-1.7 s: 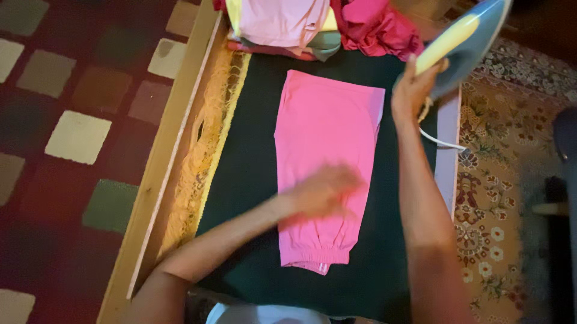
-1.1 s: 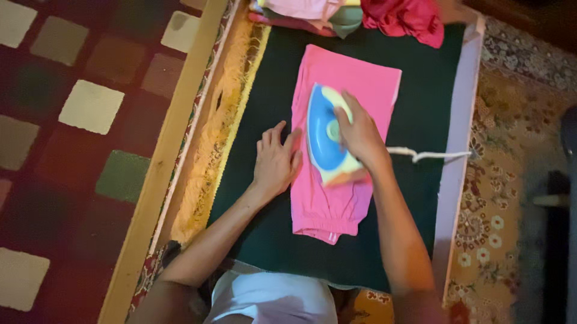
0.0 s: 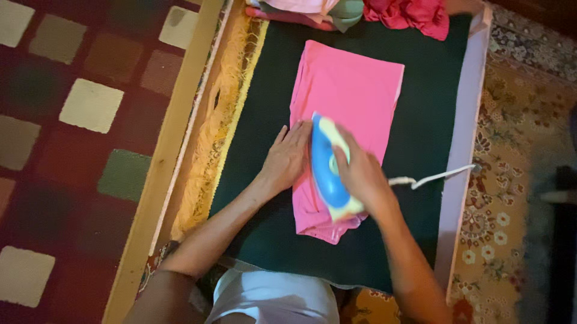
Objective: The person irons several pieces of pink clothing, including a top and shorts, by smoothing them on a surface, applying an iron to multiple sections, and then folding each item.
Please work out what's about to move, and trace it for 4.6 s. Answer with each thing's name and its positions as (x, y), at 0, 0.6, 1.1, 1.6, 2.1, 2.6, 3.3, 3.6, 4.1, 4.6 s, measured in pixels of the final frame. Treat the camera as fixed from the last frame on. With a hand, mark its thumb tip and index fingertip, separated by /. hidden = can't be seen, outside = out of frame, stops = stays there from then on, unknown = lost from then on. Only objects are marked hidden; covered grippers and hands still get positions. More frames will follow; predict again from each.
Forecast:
blue and white iron: (334, 167) (338, 150) (346, 165) (355, 128) (374, 106) (383, 119) (384, 141) (384, 105) (376, 129) (332, 186)
left hand: (302, 152)/(309, 123) (307, 107)/(309, 80) (327, 101)/(327, 73) (332, 102)/(328, 74) (344, 112)/(350, 85) (346, 115)/(346, 81) (347, 114)/(340, 80) (332, 119)/(325, 87) (327, 119)/(322, 88) (303, 92)/(294, 69)
right hand: (335, 146)/(341, 123) (340, 126)/(344, 106) (345, 128)/(354, 103) (363, 97)/(370, 79) (388, 70)/(397, 56) (402, 89)/(412, 70) (400, 113)/(410, 94) (404, 68)/(415, 50) (390, 99)/(395, 84) (337, 175)/(342, 152)

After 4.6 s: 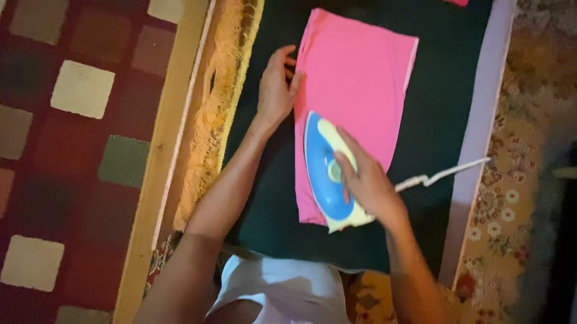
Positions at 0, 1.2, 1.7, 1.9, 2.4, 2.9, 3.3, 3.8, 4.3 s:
blue and white iron: (332, 171) (357, 146) (375, 131) (369, 188) (367, 110) (343, 108) (325, 186) (315, 138) (320, 76)
left hand: (299, 72)/(289, 46) (305, 88)/(301, 61) (308, 90)/(301, 57) (308, 93)/(301, 60) (305, 91)/(298, 61) (297, 81)/(296, 62) (294, 80)/(297, 67) (292, 75)/(292, 65) (294, 84)/(291, 62)
right hand: (337, 160)/(342, 135) (367, 127)/(373, 109) (393, 114)/(401, 97) (380, 174)/(390, 151) (382, 80)/(393, 58) (351, 68)/(361, 47) (325, 171)/(326, 141) (314, 120)/(318, 92) (323, 33)/(331, 14)

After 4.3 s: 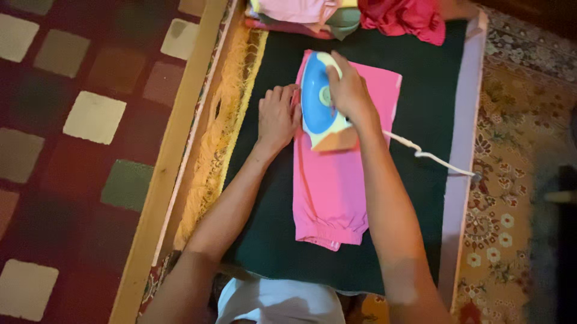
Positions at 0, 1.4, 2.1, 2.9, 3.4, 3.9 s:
blue and white iron: (324, 99) (377, 102) (317, 153) (336, 167) (341, 122) (388, 100)
left hand: (299, 106)/(297, 87) (306, 109)/(307, 95) (297, 100)/(300, 92) (303, 116)/(300, 87) (301, 112)/(301, 91) (304, 115)/(303, 93)
right hand: (326, 61)/(333, 45) (389, 71)/(397, 56) (317, 136)/(324, 113) (337, 144)/(343, 123) (343, 94)/(350, 73) (403, 68)/(410, 57)

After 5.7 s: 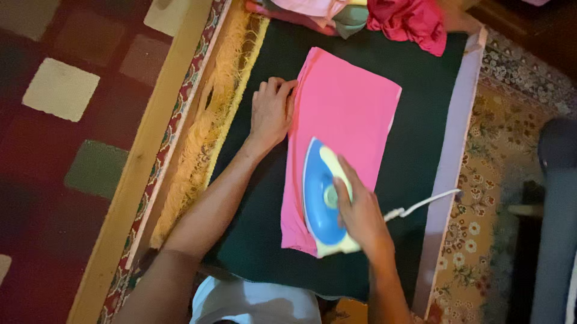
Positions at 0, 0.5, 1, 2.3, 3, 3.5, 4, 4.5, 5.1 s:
blue and white iron: (327, 196) (342, 175) (386, 115) (333, 120) (327, 128) (372, 148) (389, 190) (488, 64) (480, 82)
bright pink shorts: (338, 144) (338, 144) (338, 144) (338, 144) (338, 144) (338, 144) (338, 144) (338, 144) (332, 157)
left hand: (292, 99)/(295, 83) (299, 110)/(294, 79) (298, 108)/(291, 79) (295, 101)/(290, 75) (293, 102)/(289, 78) (291, 107)/(301, 96) (301, 110)/(302, 95) (298, 110)/(289, 75) (296, 133)/(272, 107)
right hand: (334, 180)/(339, 156) (345, 151)/(351, 130) (403, 87)/(412, 77) (342, 91)/(349, 75) (328, 91)/(337, 71) (377, 122)/(384, 105) (394, 166)/(402, 149) (453, 73)/(503, 75) (362, 148)/(388, 138)

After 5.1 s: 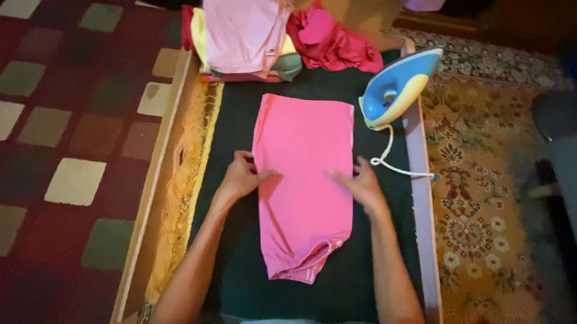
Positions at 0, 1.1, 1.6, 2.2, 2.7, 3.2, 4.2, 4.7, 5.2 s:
blue and white iron: (399, 88) (399, 88) (399, 88) (404, 84) (303, 175) (299, 175) (301, 206) (347, 187) (337, 178)
bright pink shorts: (304, 183) (314, 153) (309, 159) stops
left hand: (273, 170)/(249, 155) (278, 163)/(263, 151) (283, 158)/(282, 144) (303, 171)/(290, 141) (284, 165)/(277, 142) (274, 167)/(264, 143) (269, 189)/(252, 152) (271, 193)/(276, 156) (305, 170)/(293, 140)
right hand: (336, 169)/(360, 154) (358, 161)/(351, 160) (338, 161)/(351, 141) (391, 102)/(410, 96) (305, 168)/(308, 143) (306, 163)/(309, 141) (301, 202)/(302, 177) (343, 178)/(343, 157) (337, 163)/(344, 144)

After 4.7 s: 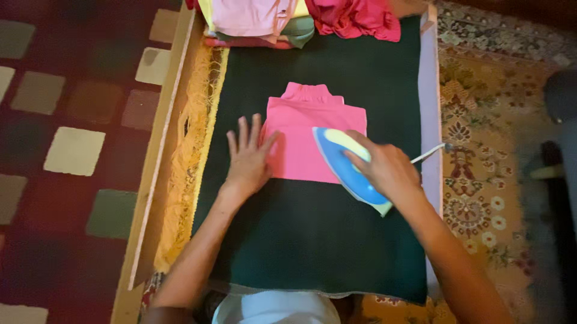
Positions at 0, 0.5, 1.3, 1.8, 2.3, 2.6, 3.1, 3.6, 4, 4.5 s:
blue and white iron: (352, 168) (342, 159) (355, 158) (351, 168) (343, 166) (341, 177) (351, 170) (352, 168) (332, 158) (302, 169)
left hand: (269, 170)/(275, 132) (305, 148)/(293, 116) (314, 157)/(302, 119) (310, 156)/(296, 120) (306, 148)/(290, 114) (304, 148)/(286, 114) (302, 147)/(285, 114) (302, 146)/(283, 112) (292, 140)/(278, 111) (268, 126)/(258, 111)
right hand: (345, 158)/(346, 136) (341, 142)/(349, 122) (364, 136)/(378, 121) (360, 147)/(375, 131) (347, 148)/(361, 130) (344, 157)/(356, 136) (354, 153)/(361, 131) (358, 147)/(367, 126) (337, 137)/(344, 118) (305, 147)/(314, 126)

